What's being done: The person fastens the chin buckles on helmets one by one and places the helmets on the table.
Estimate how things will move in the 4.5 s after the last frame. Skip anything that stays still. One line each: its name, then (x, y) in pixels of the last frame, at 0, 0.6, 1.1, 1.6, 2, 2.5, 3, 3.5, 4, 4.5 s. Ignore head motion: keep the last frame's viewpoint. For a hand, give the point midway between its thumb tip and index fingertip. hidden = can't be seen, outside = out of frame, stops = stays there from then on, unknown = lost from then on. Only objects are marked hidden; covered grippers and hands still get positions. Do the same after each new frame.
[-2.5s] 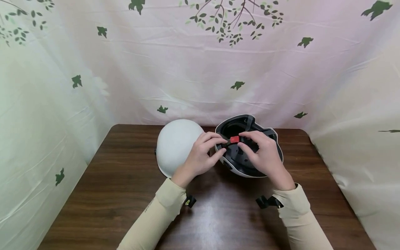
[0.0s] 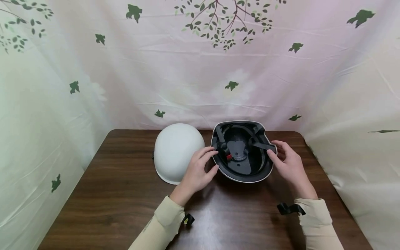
left hand: (221, 160) (222, 161) (221, 162) (222, 163) (224, 165) (227, 167) (229, 166) (239, 154) (262, 143) (263, 143)
right hand: (275, 147) (277, 146) (280, 143) (278, 144) (276, 143) (273, 141) (273, 139) (274, 139) (271, 139) (269, 139)

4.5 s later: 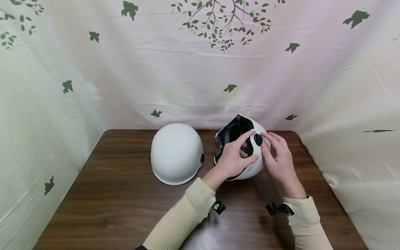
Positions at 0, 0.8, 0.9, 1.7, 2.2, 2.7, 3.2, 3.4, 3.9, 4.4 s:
left hand: (261, 144) (252, 142) (251, 142) (237, 139) (227, 139) (226, 143) (225, 144) (224, 144) (222, 146) (223, 150)

